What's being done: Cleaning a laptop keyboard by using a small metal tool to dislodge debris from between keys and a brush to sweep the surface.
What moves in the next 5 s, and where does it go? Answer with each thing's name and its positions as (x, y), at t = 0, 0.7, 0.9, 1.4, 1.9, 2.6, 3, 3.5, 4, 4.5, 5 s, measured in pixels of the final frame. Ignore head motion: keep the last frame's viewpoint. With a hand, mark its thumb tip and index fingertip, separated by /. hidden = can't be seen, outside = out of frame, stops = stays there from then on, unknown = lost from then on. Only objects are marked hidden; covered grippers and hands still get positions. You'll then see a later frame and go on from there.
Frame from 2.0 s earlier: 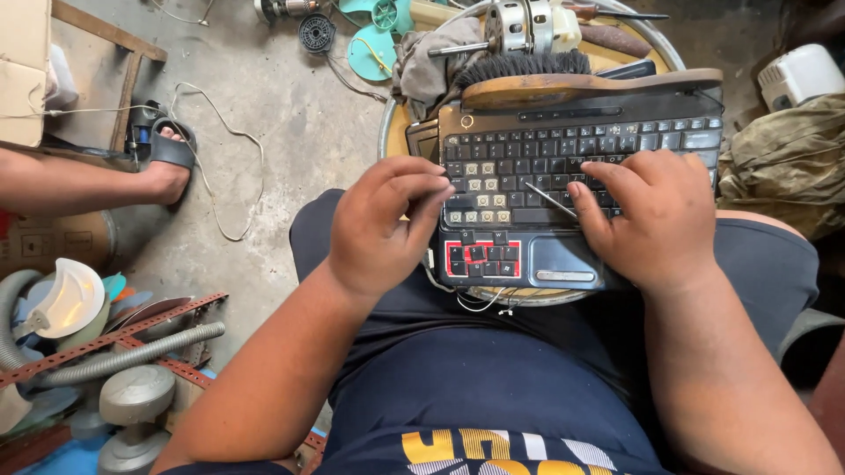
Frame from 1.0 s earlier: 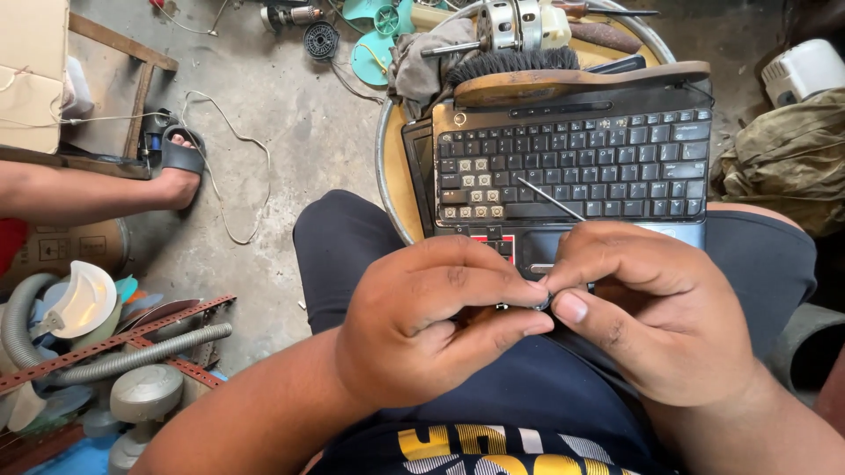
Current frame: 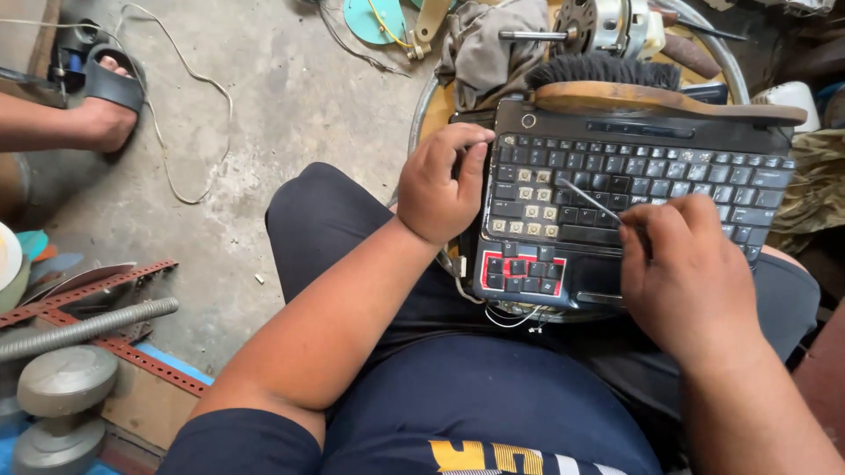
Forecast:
small metal screwdriver: (602, 208) (544, 159) (548, 161) (541, 162) (548, 163) (548, 166) (544, 166) (545, 165) (543, 162) (571, 169) (638, 214)
left hand: (482, 147)/(479, 134) (490, 156)/(484, 145) (491, 155)/(485, 144) (493, 154)/(487, 145) (492, 154)/(486, 145) (491, 152)/(488, 142) (492, 152)/(489, 143) (490, 154)/(490, 143) (491, 152)/(485, 145) (495, 153)/(492, 143) (499, 143)/(500, 143)
right hand: (631, 232)/(633, 220) (579, 173)/(582, 173) (579, 175)/(581, 165) (570, 188)/(576, 189) (578, 185)/(580, 172) (576, 187)/(580, 174) (571, 187)/(575, 176) (571, 183)/(577, 180) (571, 183)/(575, 177) (600, 192)/(604, 180) (659, 238)/(664, 224)

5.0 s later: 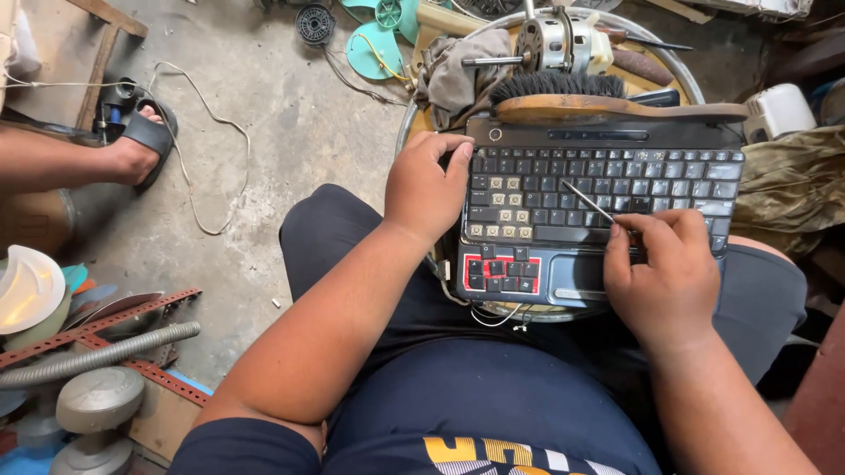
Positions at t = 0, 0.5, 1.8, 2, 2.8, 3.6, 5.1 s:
left hand: (463, 151)/(466, 151) (465, 144)/(463, 145) (493, 173)/(477, 148) (496, 174)/(474, 146) (473, 151)/(468, 153) (471, 150)/(471, 135) (476, 143)/(460, 151)

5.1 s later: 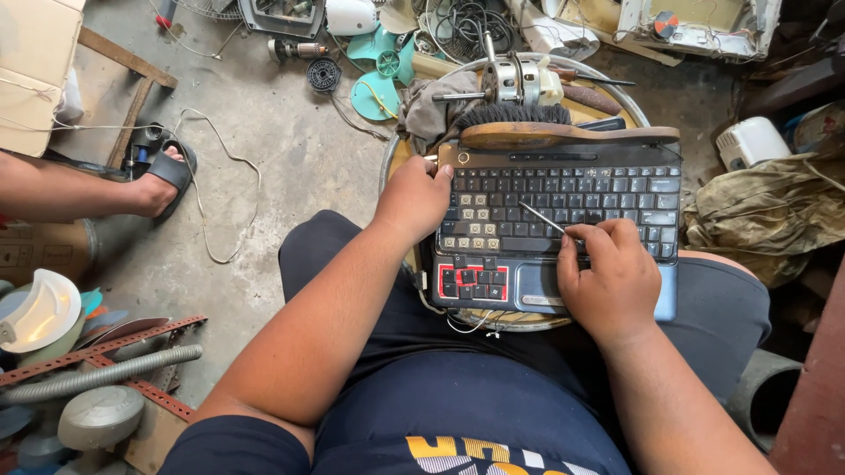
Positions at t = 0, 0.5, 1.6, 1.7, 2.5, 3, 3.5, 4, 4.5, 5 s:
left hand: (448, 171)/(438, 179) (446, 169)/(435, 174) (444, 179)/(442, 167) (445, 175)/(444, 173) (412, 189)/(413, 181) (447, 175)/(432, 169) (441, 176)/(441, 176) (439, 183)/(438, 178) (434, 169)/(431, 171) (437, 173)/(429, 180)

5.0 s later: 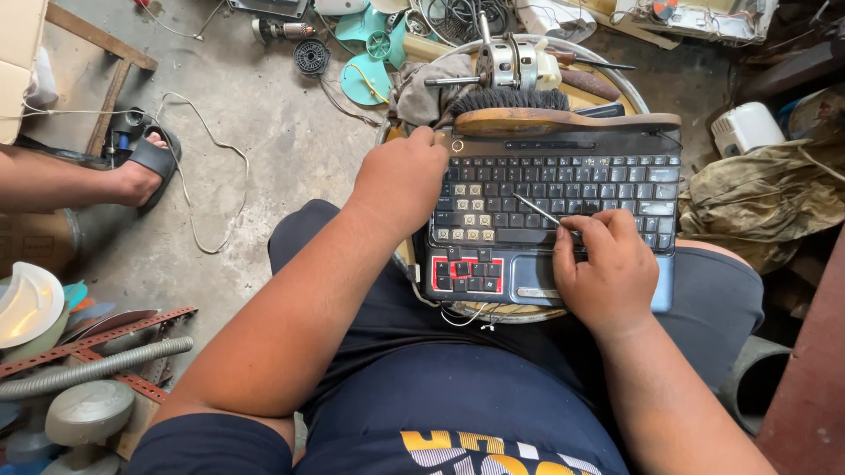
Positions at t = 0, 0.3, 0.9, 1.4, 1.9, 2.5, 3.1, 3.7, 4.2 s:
left hand: (433, 159)/(425, 166) (426, 164)/(428, 166) (397, 169)/(393, 168) (403, 181)/(400, 172) (402, 180)/(403, 174) (406, 176)/(399, 174) (435, 163)/(438, 156) (434, 164)/(437, 157) (434, 162)/(411, 141)

